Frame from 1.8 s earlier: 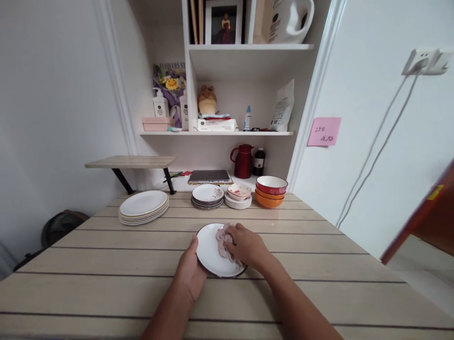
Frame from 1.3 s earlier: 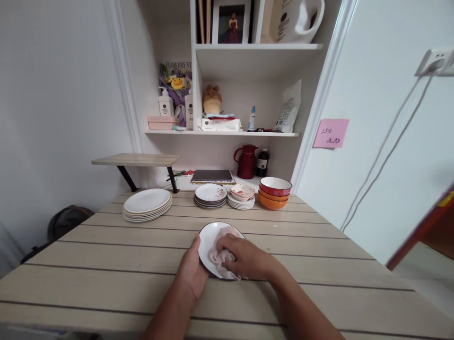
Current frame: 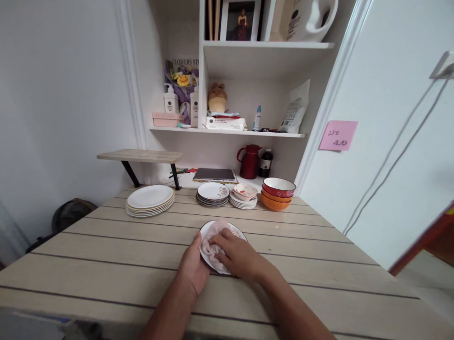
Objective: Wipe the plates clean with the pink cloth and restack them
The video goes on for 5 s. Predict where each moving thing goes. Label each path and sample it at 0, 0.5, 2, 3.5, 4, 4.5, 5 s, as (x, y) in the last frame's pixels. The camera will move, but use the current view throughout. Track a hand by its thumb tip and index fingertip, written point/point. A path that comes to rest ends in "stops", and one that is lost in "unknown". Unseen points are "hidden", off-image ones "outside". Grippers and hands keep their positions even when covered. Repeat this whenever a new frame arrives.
pink cloth: (215, 246) (229, 240) (213, 246) (214, 238) (223, 252) (216, 239) (226, 257)
right hand: (218, 257)/(209, 247) (232, 240)/(230, 233) (217, 258)/(208, 241) (221, 247)/(216, 240) (225, 253)/(222, 243) (222, 248)/(216, 240) (224, 257)/(223, 248)

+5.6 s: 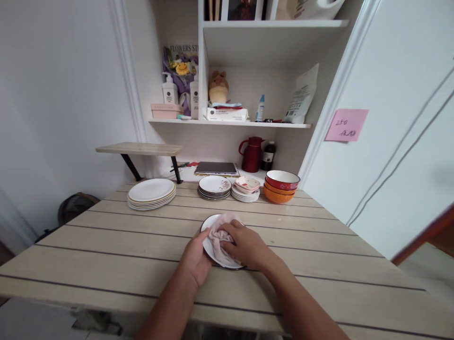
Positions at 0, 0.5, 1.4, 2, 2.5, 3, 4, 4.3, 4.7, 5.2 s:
pink cloth: (221, 239) (223, 248) (229, 240) (217, 244) (223, 242) (213, 241) (218, 252) (215, 240) (229, 251) (227, 237)
right hand: (224, 246)/(219, 232) (225, 253)/(222, 243) (230, 236)/(233, 231) (220, 254)/(215, 246) (225, 241)/(225, 232) (220, 254)/(210, 243) (217, 256)/(216, 247) (219, 250)/(211, 237) (227, 248)/(229, 244) (230, 239)/(227, 229)

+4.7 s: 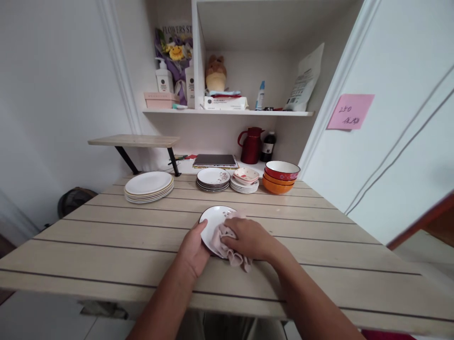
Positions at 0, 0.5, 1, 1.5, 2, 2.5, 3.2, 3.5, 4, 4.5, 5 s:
pink cloth: (227, 242) (225, 228) (214, 232) (219, 241) (220, 229) (217, 230) (221, 236) (218, 236) (217, 235) (225, 236) (214, 225)
right hand: (225, 239)/(227, 235) (228, 229)/(225, 220) (217, 243)/(209, 232) (220, 244)/(219, 238) (225, 234)/(219, 222) (223, 240)/(214, 231) (222, 241)/(221, 233) (219, 244)/(215, 234) (219, 240)/(214, 231) (229, 239)/(221, 229) (216, 222)/(212, 217)

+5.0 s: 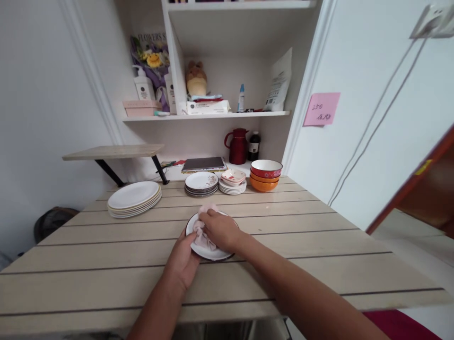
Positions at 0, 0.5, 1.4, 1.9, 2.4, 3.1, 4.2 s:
white floral plate with dark rim: (211, 236) (215, 232) (217, 220) (216, 215) (219, 217) stops
pink cloth: (204, 231) (209, 222) (209, 205) (219, 225) (221, 205) (217, 204) (223, 218)
left hand: (203, 232)/(201, 218) (209, 222)/(213, 218) (211, 211)/(213, 202) (209, 207)/(212, 203) (208, 204)/(212, 201) (207, 203)/(212, 199) (203, 203)/(212, 203)
right hand: (206, 229)/(201, 224) (212, 221)/(209, 214) (215, 211)/(209, 205) (221, 228)/(218, 223) (225, 209)/(223, 202) (220, 207)/(219, 200) (228, 215)/(228, 211)

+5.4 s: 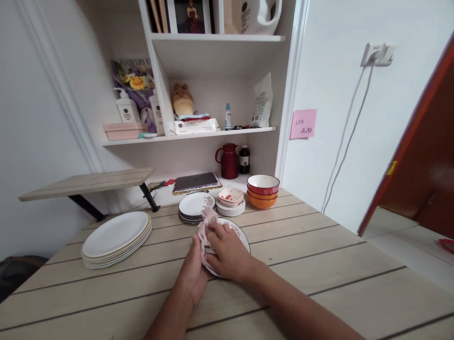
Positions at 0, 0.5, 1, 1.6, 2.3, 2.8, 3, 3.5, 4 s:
white floral plate with dark rim: (225, 248) (224, 249) (227, 250) (229, 249) (248, 255) (253, 252) (251, 248) (256, 249) (256, 249)
pink cloth: (206, 234) (233, 244) (214, 225) (239, 240) (227, 239) (224, 234) (224, 232) (229, 237) (237, 237)
left hand: (201, 233)/(213, 228) (210, 236)/(214, 232) (210, 235)/(213, 229) (208, 233)/(216, 232) (231, 249)/(233, 241) (231, 254)/(234, 264) (231, 254)/(236, 260) (233, 260)/(242, 264) (230, 262)/(241, 259)
right hand: (205, 258)/(204, 237) (235, 251)/(231, 245) (217, 249)/(209, 228) (240, 235)/(238, 231) (234, 256)/(226, 248) (229, 246)/(224, 239) (225, 257)/(217, 246) (235, 249)/(223, 242) (239, 233)/(230, 228)

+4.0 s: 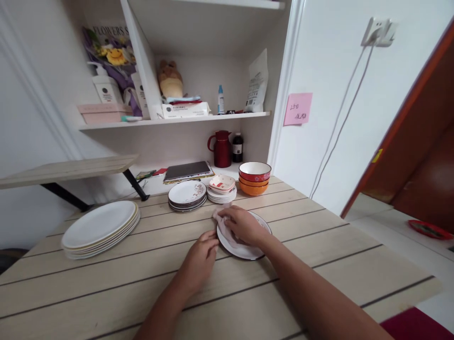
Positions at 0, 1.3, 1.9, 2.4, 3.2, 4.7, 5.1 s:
white floral plate with dark rim: (244, 234) (220, 233) (216, 234) (222, 242) (203, 224) (205, 241) (200, 232)
pink cloth: (226, 224) (230, 225) (230, 226) (224, 231) (221, 223) (222, 236) (216, 236)
left hand: (217, 247)/(228, 244) (198, 222)/(211, 216) (204, 230)/(202, 218) (209, 231)/(206, 217) (190, 221)/(189, 212) (192, 227)/(194, 226) (189, 223)/(199, 219)
right hand: (228, 220)/(219, 215) (225, 211)/(226, 206) (226, 213)/(223, 204) (222, 220)/(224, 213) (221, 208)/(220, 198) (218, 221)/(218, 213) (217, 222)/(218, 212)

